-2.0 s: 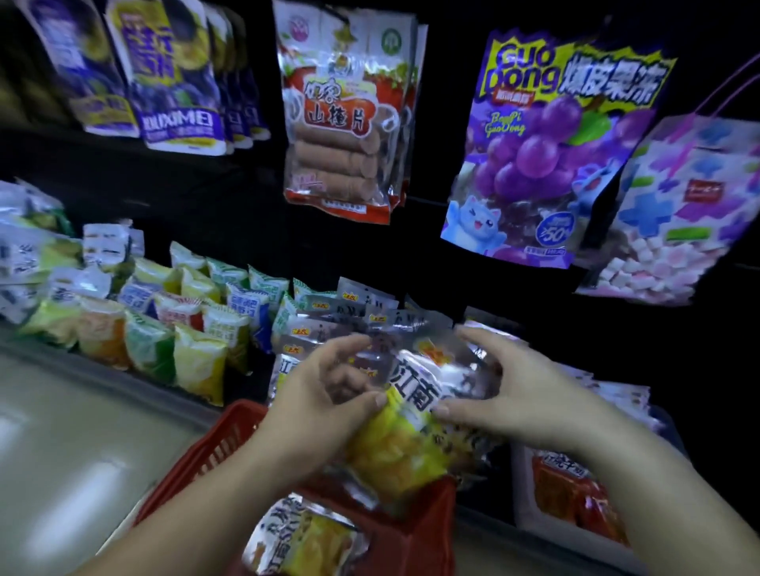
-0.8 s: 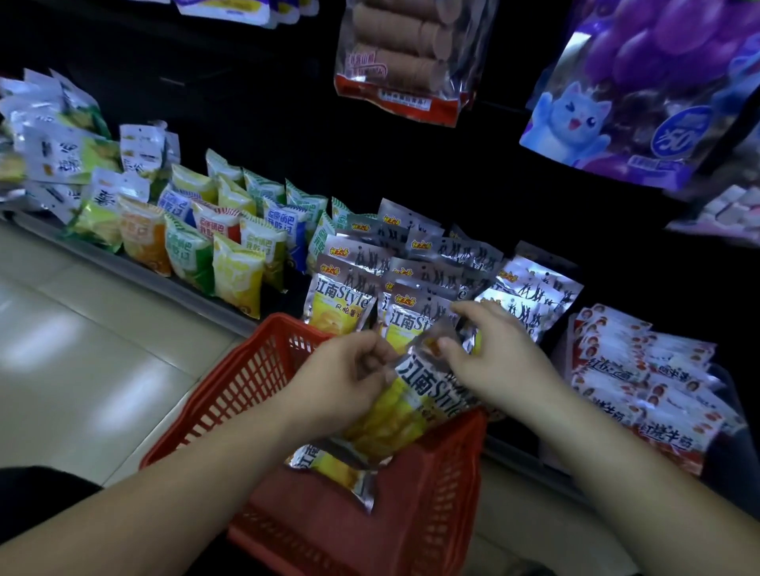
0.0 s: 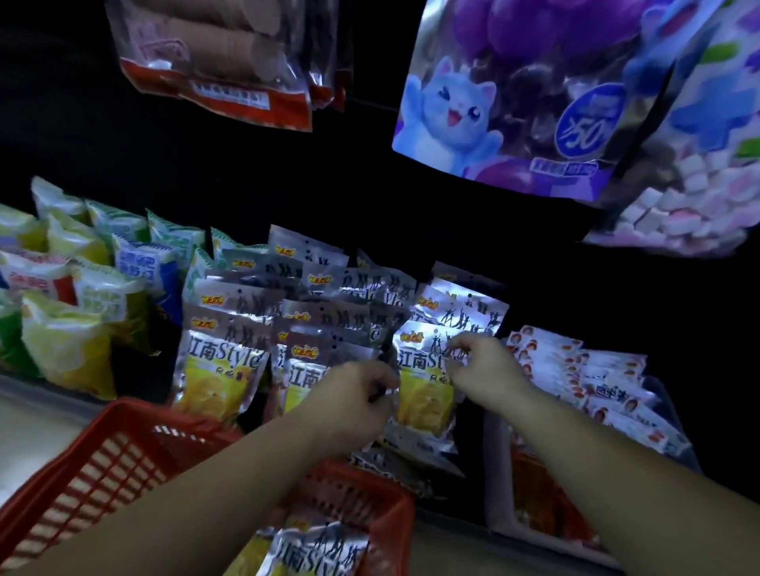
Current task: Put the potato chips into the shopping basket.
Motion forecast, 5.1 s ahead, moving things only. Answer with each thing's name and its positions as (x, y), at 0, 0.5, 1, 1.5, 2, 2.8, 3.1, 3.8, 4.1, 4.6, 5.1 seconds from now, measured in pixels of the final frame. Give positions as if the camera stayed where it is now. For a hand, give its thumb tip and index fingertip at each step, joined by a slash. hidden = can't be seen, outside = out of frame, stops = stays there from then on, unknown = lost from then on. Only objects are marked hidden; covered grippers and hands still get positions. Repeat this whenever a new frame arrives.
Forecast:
silver and yellow potato chip packet: (426, 380) (428, 385) (453, 360) (279, 499) (295, 486) (310, 385) (307, 350) (312, 438) (286, 497) (326, 479) (364, 456)
left hand: (395, 392)/(400, 378) (381, 371)/(392, 369) (391, 381)/(407, 360) (256, 410)/(241, 370) (285, 457)/(283, 393) (269, 475)/(194, 322) (263, 492)/(240, 342) (242, 419)/(218, 332) (260, 465)/(257, 378) (244, 422)/(225, 330) (298, 492)/(281, 370)
right hand: (447, 358)/(447, 343) (449, 355)/(453, 344) (498, 327)/(466, 318) (332, 527)/(349, 368) (330, 479)/(318, 400) (346, 483)/(399, 311) (373, 468)/(383, 359) (353, 455)/(366, 325) (353, 459)/(339, 400) (377, 428)/(344, 404) (418, 374)/(426, 339)

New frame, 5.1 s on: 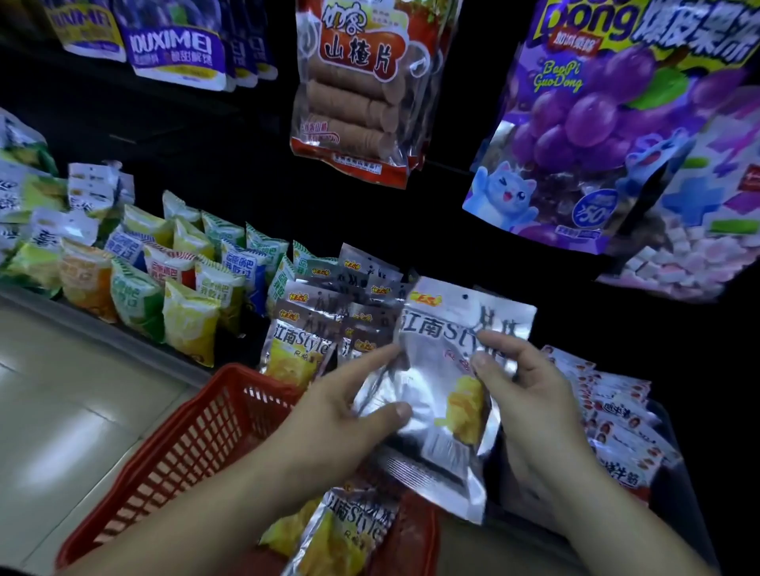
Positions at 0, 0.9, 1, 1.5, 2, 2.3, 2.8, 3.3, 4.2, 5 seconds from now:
silver and yellow potato chip packet: (442, 392) (411, 351) (448, 365) (505, 327) (456, 421) (456, 421) (456, 421) hidden hidden hidden
silver and yellow potato chip packet: (499, 333) (499, 333) (499, 333) (499, 333) (499, 333) (479, 328) (479, 320) (584, 315) (514, 307) (505, 332)
left hand: (410, 401)/(401, 336) (403, 384)/(410, 335) (415, 392)/(422, 340) (428, 372)/(430, 336) (432, 375)/(435, 364) (449, 377)/(460, 363) (432, 369)/(443, 358) (469, 362)/(467, 332) (429, 359)/(436, 334) (402, 351)/(395, 304)
right hand: (473, 353)/(481, 331) (437, 389)/(454, 332) (472, 361)/(510, 296) (518, 328)/(533, 327) (472, 425)/(452, 405) (490, 351)/(504, 335) (494, 342)/(505, 343) (512, 346)/(527, 323) (466, 390)/(479, 336) (479, 377)/(521, 314)

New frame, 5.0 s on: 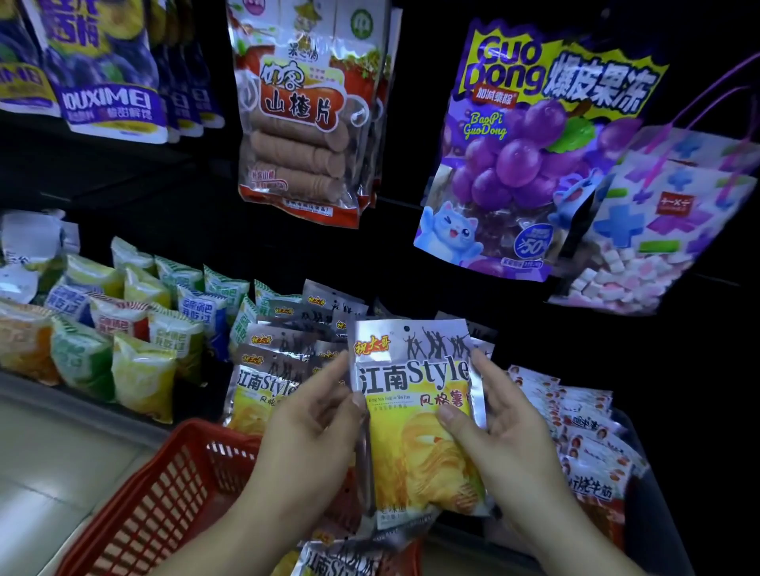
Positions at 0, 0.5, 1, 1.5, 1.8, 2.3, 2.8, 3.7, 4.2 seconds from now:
silver and yellow potato chip packet: (418, 422) (425, 400) (418, 387) (420, 379) (433, 419) (411, 453) (421, 445) (418, 390) (413, 419)
left hand: (362, 398)/(351, 349) (396, 435)/(357, 347) (392, 447)/(378, 367) (412, 470)/(439, 435) (411, 448)/(421, 413) (380, 418)/(377, 383) (365, 409)/(342, 344) (383, 420)/(357, 350) (438, 509)/(442, 422)
right hand: (439, 419)/(474, 350) (442, 419)/(489, 349) (428, 439)/(441, 374) (425, 424)/(432, 358) (447, 417)/(442, 375) (434, 424)/(432, 381) (439, 422)/(466, 355) (427, 448)/(432, 371) (415, 438)/(433, 365)

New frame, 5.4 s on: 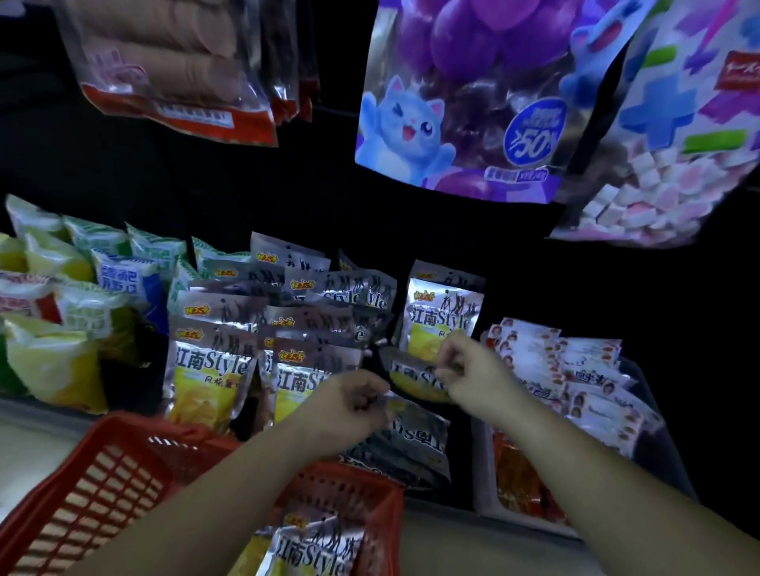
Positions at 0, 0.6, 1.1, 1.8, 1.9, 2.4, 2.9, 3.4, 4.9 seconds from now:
silver and yellow potato chip packet: (418, 374) (403, 410) (403, 410) (403, 410) (403, 410) hidden hidden hidden hidden
silver and yellow potato chip packet: (437, 325) (437, 325) (425, 325) (411, 326) (417, 319) hidden hidden hidden hidden
left hand: (389, 412)/(391, 400) (402, 433)/(374, 443) (387, 354)/(394, 356) (367, 364)/(379, 361) (367, 363)/(378, 362) (361, 399)/(325, 371) (279, 410)/(253, 343) (291, 428)/(243, 321) (355, 506)/(375, 454)
right hand: (437, 373)/(441, 371) (413, 420)/(399, 408) (441, 311)/(472, 287) (451, 317)/(453, 313) (452, 317)/(455, 319) (429, 338)/(469, 302) (339, 469)/(361, 380) (366, 417)/(468, 297) (340, 446)/(371, 330)

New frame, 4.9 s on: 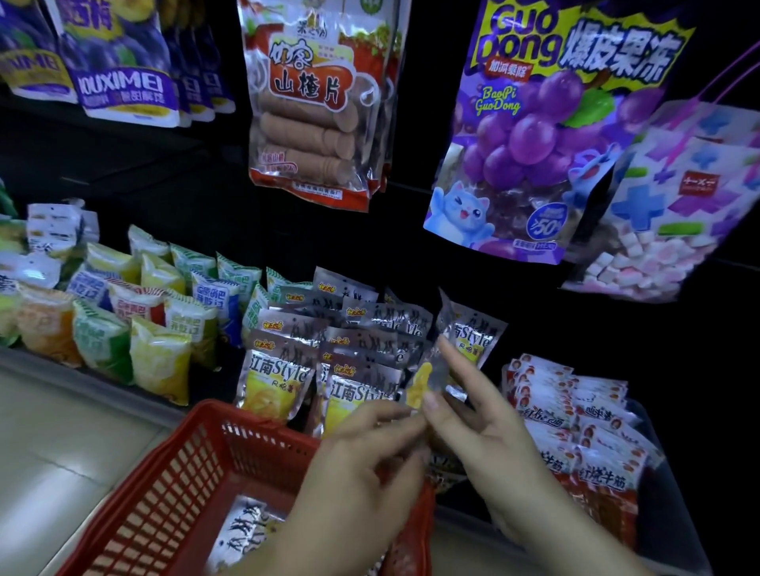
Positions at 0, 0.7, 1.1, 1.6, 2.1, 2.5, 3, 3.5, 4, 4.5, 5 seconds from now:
silver and yellow potato chip packet: (424, 386) (408, 433) (419, 433) (432, 437) (420, 381) (442, 396) (461, 437) (463, 373) (432, 413) (432, 432) (432, 432)
silver and yellow potato chip packet: (465, 342) (465, 342) (465, 342) (465, 342) (465, 342) (465, 342) (465, 342) (465, 342) (465, 342) (465, 342) (450, 330)
left hand: (425, 446)/(440, 412) (397, 416)/(385, 364) (375, 379)/(362, 326) (373, 383)/(354, 306) (407, 420)/(382, 342) (443, 490)/(489, 456) (463, 401)/(459, 380) (412, 357)/(417, 326) (411, 386)/(414, 370) (419, 358)/(427, 347) (415, 362)/(422, 348)
right hand: (424, 400)/(443, 335) (419, 419)/(427, 369) (440, 401)/(435, 366) (444, 395)/(478, 330) (427, 440)/(440, 362) (459, 362)/(469, 351) (529, 390)/(561, 331) (508, 323)/(504, 312) (458, 390)/(453, 388) (469, 346)/(476, 335) (461, 333)/(474, 327)

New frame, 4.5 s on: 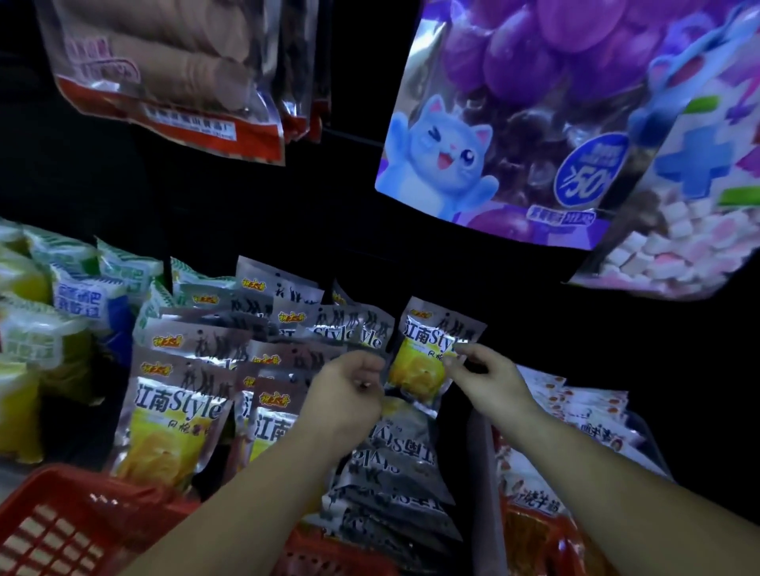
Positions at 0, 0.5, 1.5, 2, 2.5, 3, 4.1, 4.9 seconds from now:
left hand: (375, 384)/(386, 368) (371, 386)/(381, 366) (370, 538)/(349, 470) outside/(286, 508) outside/(158, 289) (243, 552)/(142, 299) (286, 568)/(243, 424) (279, 544)/(238, 406)
right hand: (443, 361)/(451, 344) (431, 339)/(446, 329) (465, 525)/(483, 450) outside/(381, 548) (414, 566)/(384, 424) (465, 471)/(491, 328) (475, 519)/(428, 405) outside/(381, 423)

